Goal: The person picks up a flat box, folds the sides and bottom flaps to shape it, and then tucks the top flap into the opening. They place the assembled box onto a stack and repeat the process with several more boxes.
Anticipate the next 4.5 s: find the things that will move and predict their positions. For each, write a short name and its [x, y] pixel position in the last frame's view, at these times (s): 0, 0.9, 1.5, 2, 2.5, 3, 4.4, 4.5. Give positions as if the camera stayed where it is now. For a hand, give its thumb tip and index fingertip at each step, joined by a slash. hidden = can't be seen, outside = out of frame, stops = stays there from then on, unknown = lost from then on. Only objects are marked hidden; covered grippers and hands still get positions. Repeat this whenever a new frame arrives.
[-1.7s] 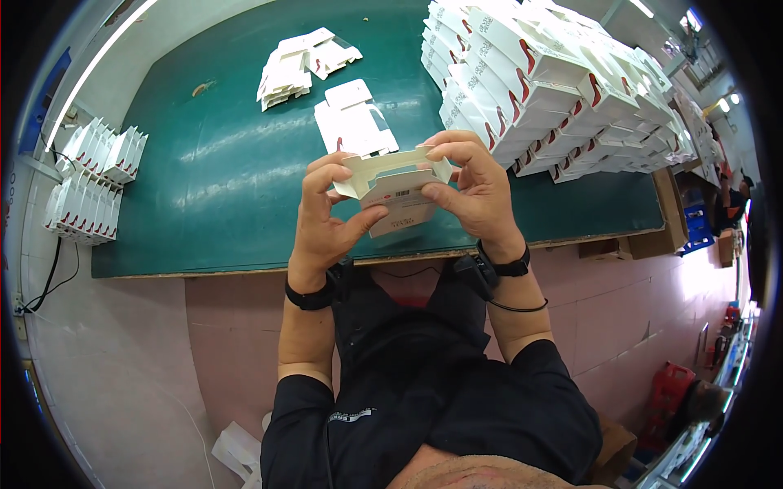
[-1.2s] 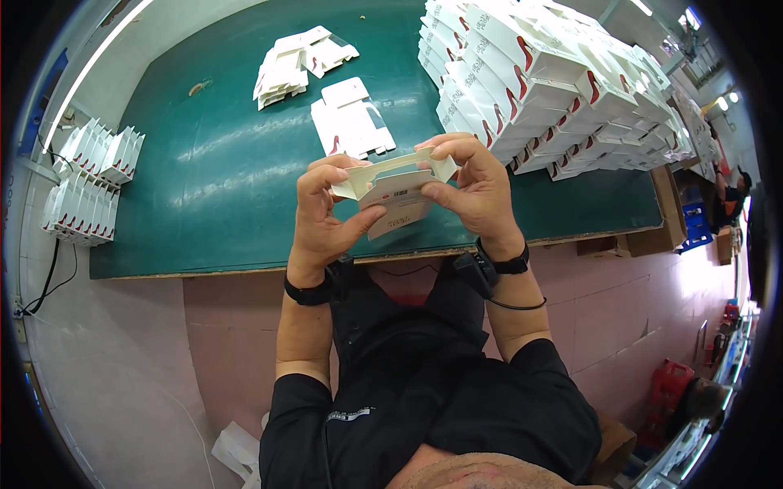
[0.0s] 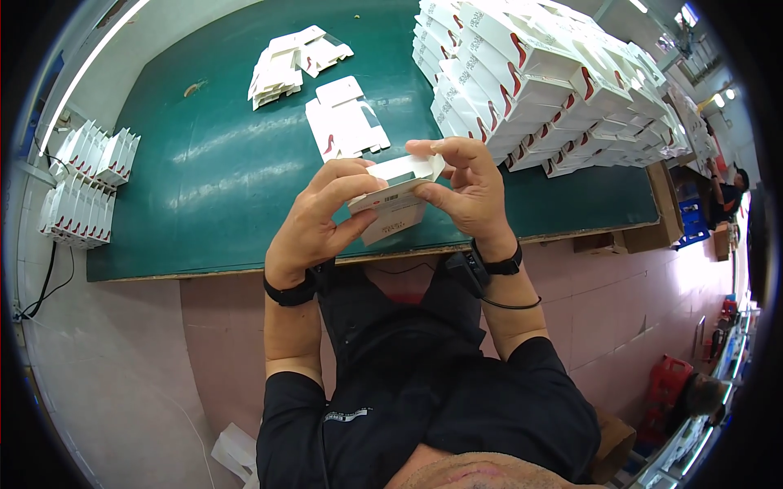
left hand: [375, 216]/[384, 185] [389, 214]/[390, 178] [384, 205]/[378, 181] [384, 207]/[371, 168] [387, 211]/[376, 185] [391, 212]/[377, 191] [391, 215]/[369, 170] [391, 216]/[368, 168]
right hand: [418, 191]/[433, 146] [418, 189]/[414, 175] [421, 185]/[414, 166] [406, 200]/[401, 169] [408, 201]/[410, 175] [412, 203]/[417, 183] [411, 203]/[418, 162] [412, 203]/[418, 162]

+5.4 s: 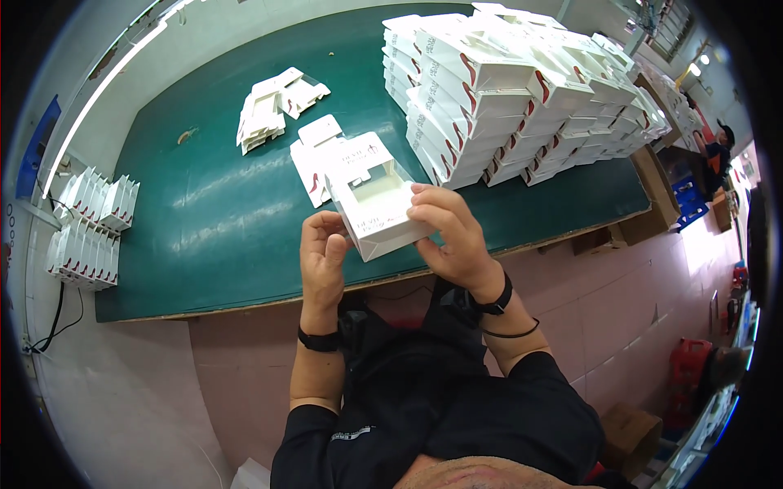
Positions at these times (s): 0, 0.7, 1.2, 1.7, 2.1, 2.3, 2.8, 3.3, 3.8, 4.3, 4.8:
white cardboard window box: [377, 198] [354, 122] [362, 105] [370, 103] [377, 104] stops
white cardboard window box: [318, 153] [318, 153] [318, 153] [318, 153] [318, 153] [318, 153] [329, 156] [327, 158] [326, 172] [327, 204] [342, 211]
left hand: [339, 240]/[334, 216] [344, 141]/[335, 143] [357, 119]/[347, 122] [361, 118]/[356, 122] [367, 123]/[359, 121] [348, 144]/[333, 131] [336, 193]/[312, 165] [346, 198]/[317, 170] [337, 222]/[317, 186] [333, 229]/[328, 207] [368, 230]/[343, 197]
right hand: [419, 232]/[412, 207] [419, 243]/[421, 220] [420, 243]/[423, 225] [418, 245]/[421, 225] [421, 244]/[424, 226] [421, 243]/[424, 226] [387, 211]/[390, 186] [353, 170]/[364, 153] [373, 174]/[372, 154] [399, 188]/[384, 170] [367, 226]/[369, 184]

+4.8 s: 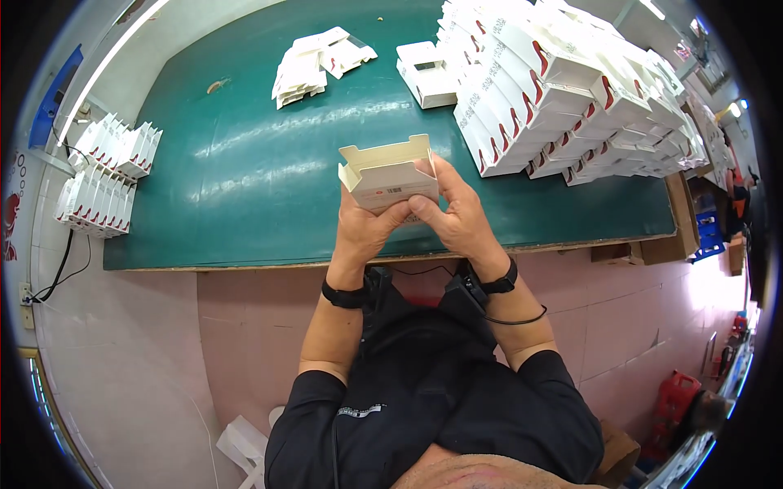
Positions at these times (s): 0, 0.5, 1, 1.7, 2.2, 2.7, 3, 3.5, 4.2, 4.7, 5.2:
white cardboard window box: [390, 180] [410, 185] [411, 192] [415, 199] [417, 200] [423, 202] [426, 205] [428, 207] [428, 212] [424, 219] [432, 215]
left hand: [409, 204]/[386, 165] [388, 205]/[359, 154] [385, 208]/[356, 156] [397, 223]/[356, 155] [398, 232]/[371, 176] [403, 230]/[370, 181] [402, 231]/[365, 184] [404, 230]/[365, 194] [396, 231]/[387, 187] [395, 234]/[407, 205] [406, 227]/[406, 197]
right hand: [412, 199]/[418, 155] [425, 193]/[425, 157] [437, 188]/[447, 139] [437, 198]/[443, 145] [437, 200]/[447, 144] [441, 200]/[456, 159] [442, 202]/[457, 161] [442, 204]/[455, 162] [442, 203]/[457, 167] [440, 207]/[438, 188] [442, 201]/[438, 190]

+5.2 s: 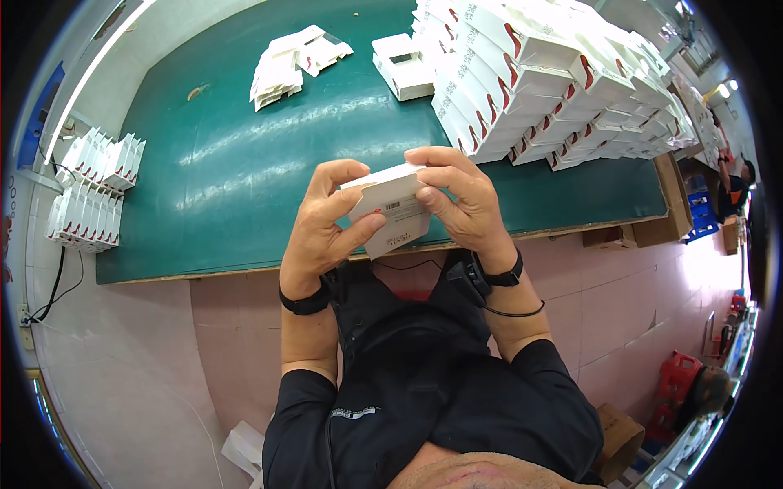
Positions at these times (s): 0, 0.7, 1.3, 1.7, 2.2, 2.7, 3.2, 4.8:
white cardboard window box: [391, 208] [395, 207] [406, 210] [412, 210] [408, 212] [395, 199] [400, 177] [395, 55]
left hand: [382, 221]/[380, 191] [376, 216]/[362, 184] [375, 218]/[360, 185] [377, 218]/[365, 190] [373, 213]/[357, 183] [386, 223]/[362, 177] [382, 217]/[356, 170] [380, 64]/[369, 72]
right hand: [416, 193]/[412, 182] [404, 207]/[401, 166] [403, 205]/[405, 176] [401, 207]/[404, 180] [403, 209]/[408, 169] [412, 216]/[421, 165] [425, 202]/[426, 164] [440, 216]/[445, 192]

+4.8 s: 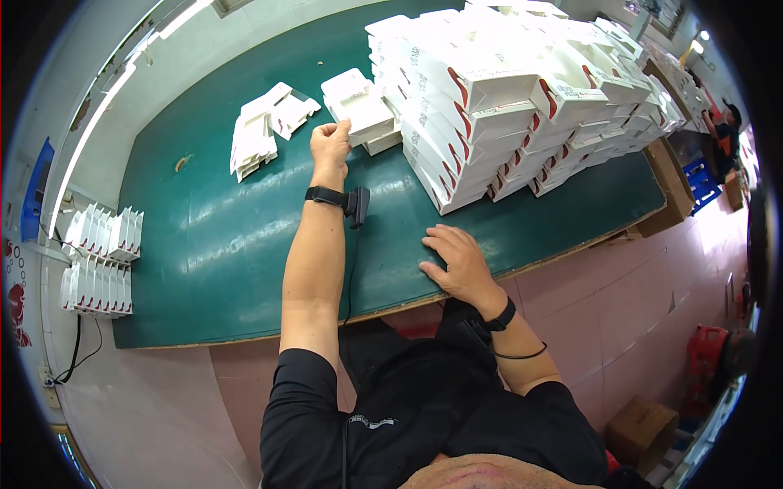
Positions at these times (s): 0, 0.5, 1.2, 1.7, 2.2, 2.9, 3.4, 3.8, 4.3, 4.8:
white cardboard window box: [252, 136] [252, 136] [252, 136] [252, 131] [250, 127] [228, 185] [314, 277] [336, 258] [353, 263] [356, 268]
left hand: [347, 116]/[339, 126] [356, 115]/[349, 126] [293, 135]/[275, 136] [279, 145]/[244, 142] [256, 149]/[242, 146] [211, 212]/[207, 206] [310, 263]/[305, 245] [318, 258]/[310, 224] [326, 271]/[317, 226] [342, 276]/[332, 235]

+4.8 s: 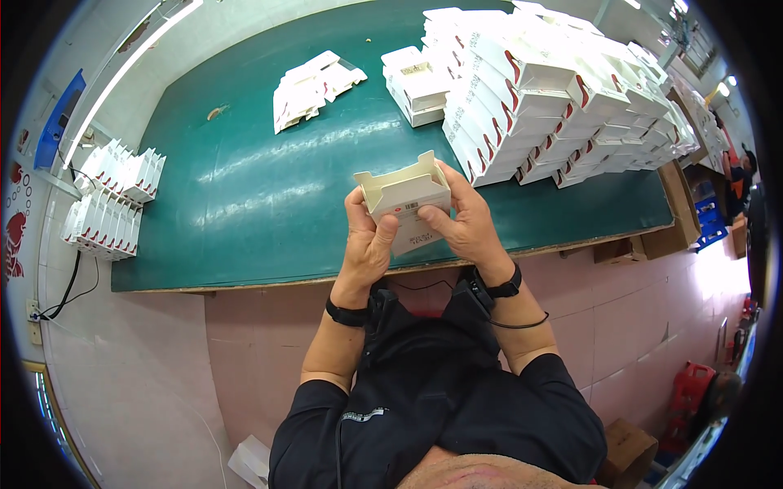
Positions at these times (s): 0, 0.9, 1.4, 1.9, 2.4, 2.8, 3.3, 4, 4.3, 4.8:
white cardboard window box: [404, 204] [416, 212] [412, 213] [411, 211] [416, 221] [422, 215] [417, 217] stops
left hand: [383, 218]/[374, 183] [401, 231]/[376, 183] [393, 231]/[375, 188] [392, 227]/[372, 197] [395, 230]/[424, 205] [396, 228]/[428, 209] [395, 233]/[426, 212] [391, 228]/[385, 202] [394, 232]/[392, 209] [396, 230]/[388, 201]
right hand: [418, 213]/[429, 160] [441, 209]/[458, 177] [439, 208]/[457, 177] [438, 210]/[449, 176] [441, 213]/[443, 178] [442, 213]/[445, 176] [439, 218]/[442, 199] [442, 212]/[445, 198] [443, 213]/[445, 196] [432, 217]/[428, 189]

